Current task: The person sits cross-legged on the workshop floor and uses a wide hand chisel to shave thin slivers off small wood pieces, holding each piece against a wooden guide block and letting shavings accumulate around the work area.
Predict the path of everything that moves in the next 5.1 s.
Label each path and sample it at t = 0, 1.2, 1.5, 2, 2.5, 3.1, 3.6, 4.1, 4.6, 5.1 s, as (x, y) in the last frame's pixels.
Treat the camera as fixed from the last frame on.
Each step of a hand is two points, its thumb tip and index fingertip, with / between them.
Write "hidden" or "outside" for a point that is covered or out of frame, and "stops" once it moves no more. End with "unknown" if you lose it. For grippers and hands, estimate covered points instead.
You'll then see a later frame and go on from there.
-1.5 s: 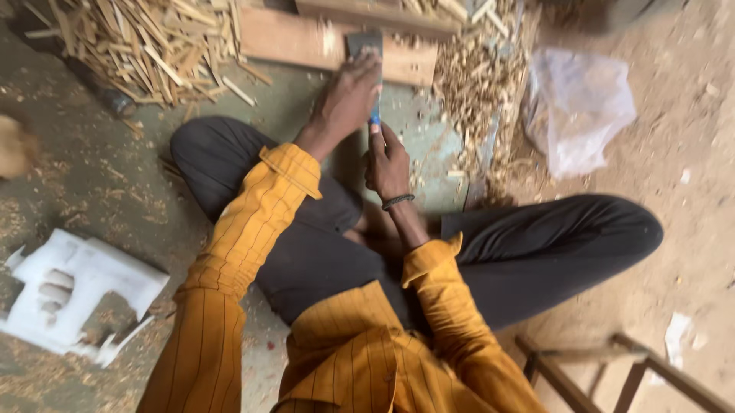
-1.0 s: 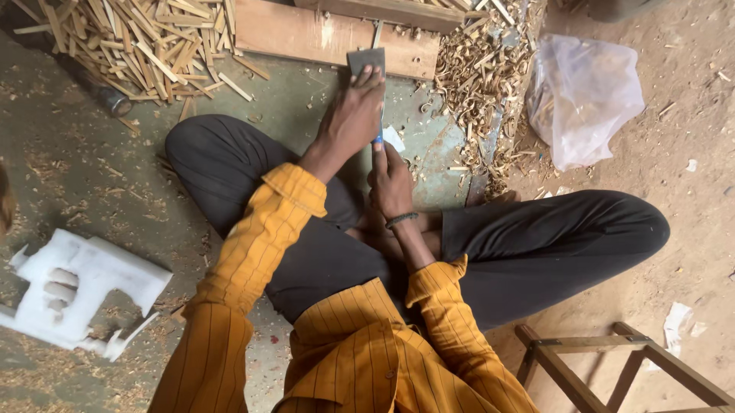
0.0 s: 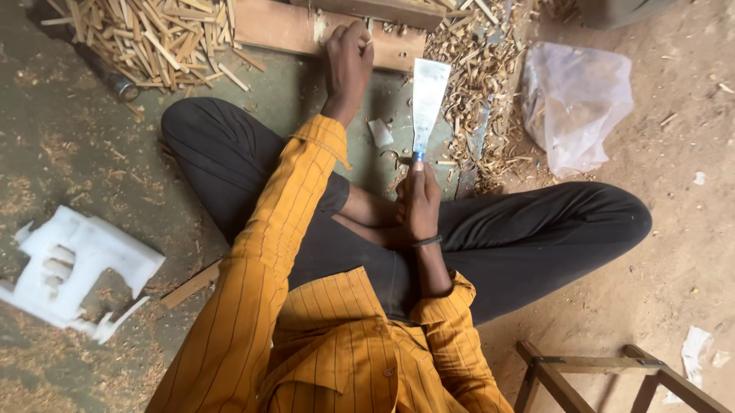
wide chisel with blue collar: (423, 133) (373, 116) (373, 131) (379, 129) (380, 133) (379, 90) (439, 144) (427, 140) (412, 138) (374, 126)
small thin wood strip: (370, 31) (375, 46) (376, 50) (376, 50) (376, 50) (377, 42) stops
left hand: (369, 46)/(363, 41) (383, 97)/(381, 68) (385, 111)/(382, 85) (389, 110)/(385, 87) (389, 113)/(390, 90) (385, 70)/(397, 51) (376, 41)/(373, 34) (409, 55)/(408, 46) (378, 36)/(377, 33) (389, 116)/(384, 86)
right hand: (419, 165)/(401, 163) (369, 143)/(378, 130) (372, 155)/(381, 137) (380, 151)/(386, 138) (380, 149)/(383, 138) (386, 117)/(367, 131) (424, 174)/(417, 165) (416, 172)/(406, 162) (399, 176)/(410, 156) (374, 151)/(381, 136)

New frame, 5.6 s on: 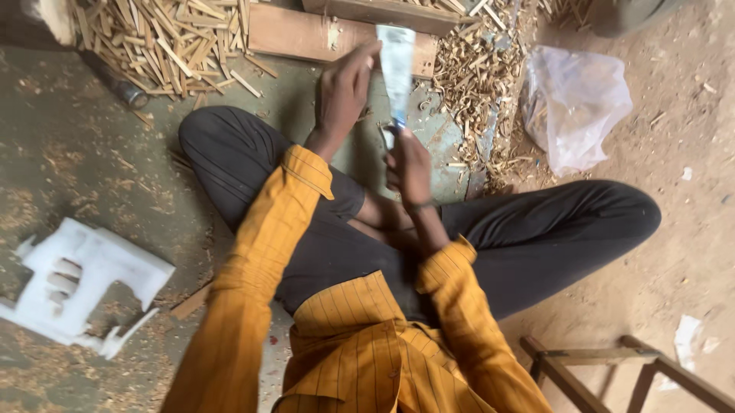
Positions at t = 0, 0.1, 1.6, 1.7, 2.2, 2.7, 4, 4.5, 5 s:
wide chisel with blue collar: (399, 101) (450, 123) (531, 147) (532, 145) (544, 139) (472, 145) (378, 108) (378, 134) (373, 107)
left hand: (368, 63)/(369, 40) (373, 52)/(368, 35) (376, 1)/outside (360, 27)/(349, 26) (366, 78)/(360, 50) (372, 67)/(374, 52) (377, 84)/(385, 65) (378, 112)/(382, 95) (377, 79)/(383, 61)
right hand: (406, 136)/(386, 132) (447, 156)/(422, 156) (514, 183)/(496, 172) (516, 181)/(498, 170) (519, 175)/(505, 167) (455, 180)/(455, 173) (374, 130)/(378, 142) (376, 157)/(378, 165) (371, 126)/(372, 141)

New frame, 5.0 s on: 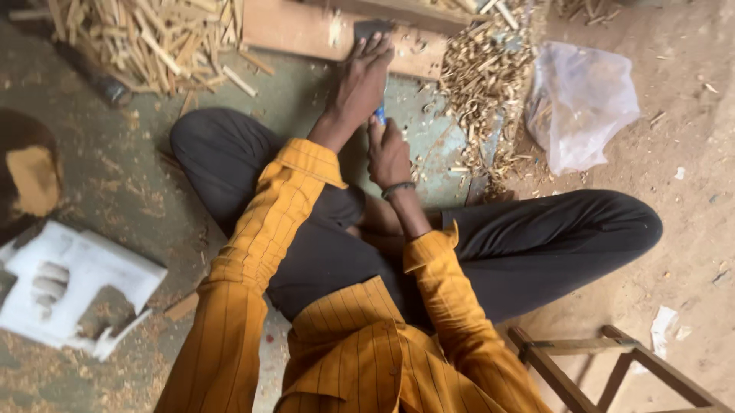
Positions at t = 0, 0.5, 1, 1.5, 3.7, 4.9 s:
wide chisel with blue collar: (378, 98) (454, 156) (407, 137) (380, 126) (556, 148) (565, 134)
left hand: (383, 67)/(390, 47) (384, 39)/(376, 31) (370, 36)/(363, 26) (390, 104)/(383, 78) outside (365, 24)/(364, 12)
right hand: (376, 119)/(376, 133) (447, 188)/(425, 191) (405, 168)/(404, 160) (383, 149)/(386, 145) (541, 178)/(522, 168) (542, 162)/(525, 160)

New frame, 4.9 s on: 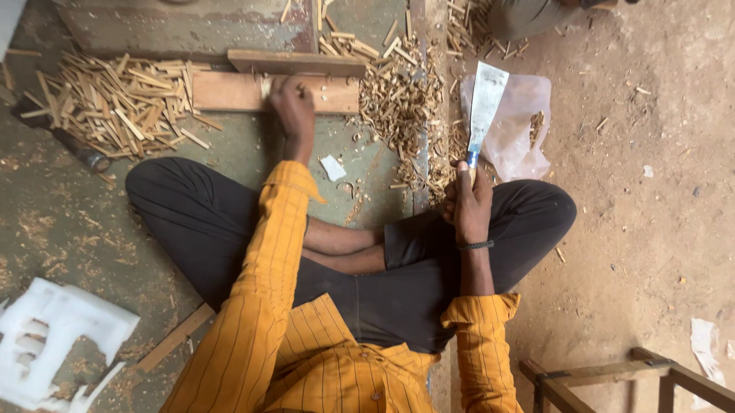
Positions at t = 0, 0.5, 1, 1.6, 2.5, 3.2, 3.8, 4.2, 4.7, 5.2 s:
wide chisel with blue collar: (477, 138) (476, 138) (474, 142) (473, 143) (472, 143) (487, 140) (326, 166) (331, 170) (331, 142) (391, 147)
left hand: (305, 87)/(302, 78) (307, 99)/(304, 89) (308, 98)/(299, 89) (315, 94)/(302, 82) (321, 110)/(308, 88) (306, 129)/(299, 112) (328, 153)/(318, 133) (330, 156)/(324, 137) (329, 128)/(323, 110) (299, 121)/(295, 109)
right hand: (463, 165)/(452, 168) (464, 165)/(452, 168) (462, 167)/(451, 169) (462, 167)/(452, 170) (461, 167)/(451, 170) (466, 172)/(472, 162) (334, 192)/(340, 170) (336, 196)/(342, 174) (335, 169)/(340, 150) (392, 183)/(390, 174)

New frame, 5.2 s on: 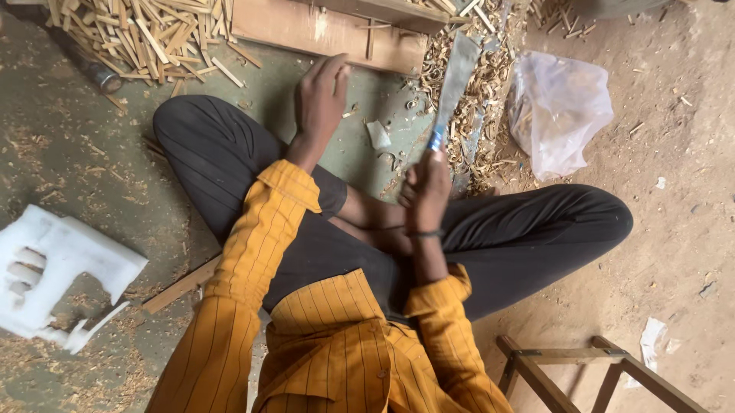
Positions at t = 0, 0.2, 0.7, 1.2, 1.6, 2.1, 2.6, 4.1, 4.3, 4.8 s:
wide chisel with blue collar: (442, 119) (456, 139) (437, 133) (432, 135) (410, 136) (374, 132) (360, 130) (363, 127) (362, 129) (366, 107)
small thin wood strip: (370, 40) (356, 36) (326, 26) (358, 31) (356, 29) (362, 37) stops
left hand: (346, 69)/(345, 54) (375, 50)/(366, 38) (332, 44)/(329, 34) (356, 49)/(357, 36) (357, 39)/(355, 35) (351, 60)/(350, 44) (370, 107)/(364, 82) (365, 118)/(363, 95) (368, 125)/(364, 102) (373, 98)/(373, 76)
right hand: (437, 160)/(431, 147) (450, 173)/(453, 153) (434, 166)/(433, 146) (429, 167)/(431, 147) (407, 170)/(411, 148) (378, 164)/(389, 136) (362, 160)/(371, 134) (367, 160)/(375, 131) (365, 159)/(372, 132) (369, 138)/(377, 114)

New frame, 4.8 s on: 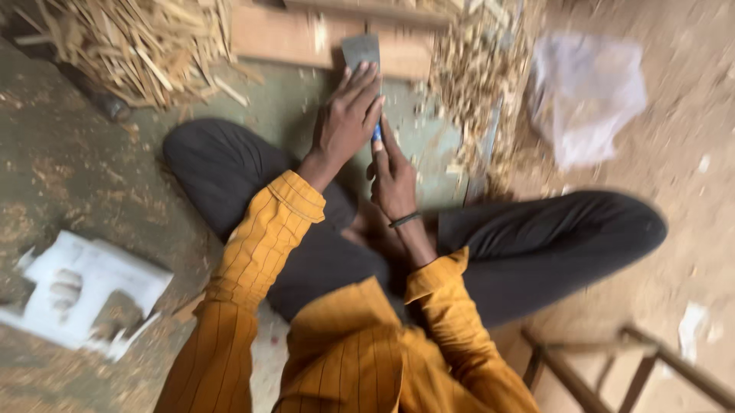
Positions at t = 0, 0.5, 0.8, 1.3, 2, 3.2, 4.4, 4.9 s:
wide chisel with blue collar: (373, 111) (373, 104) (370, 115) (371, 101) (369, 103) (458, 139) (517, 148) (509, 154)
left hand: (380, 101)/(379, 77) (379, 92)/(379, 66) (376, 97)/(377, 74) (377, 78)/(379, 58) (376, 80)/(377, 60) (355, 52)/(354, 38) outside unknown
right hand: (378, 144)/(385, 117) (375, 137)/(382, 114) (373, 145)/(380, 119) (373, 126)/(381, 105) (374, 126)/(380, 106) (443, 176)/(425, 170) (496, 182)/(484, 171) (488, 188)/(476, 178)

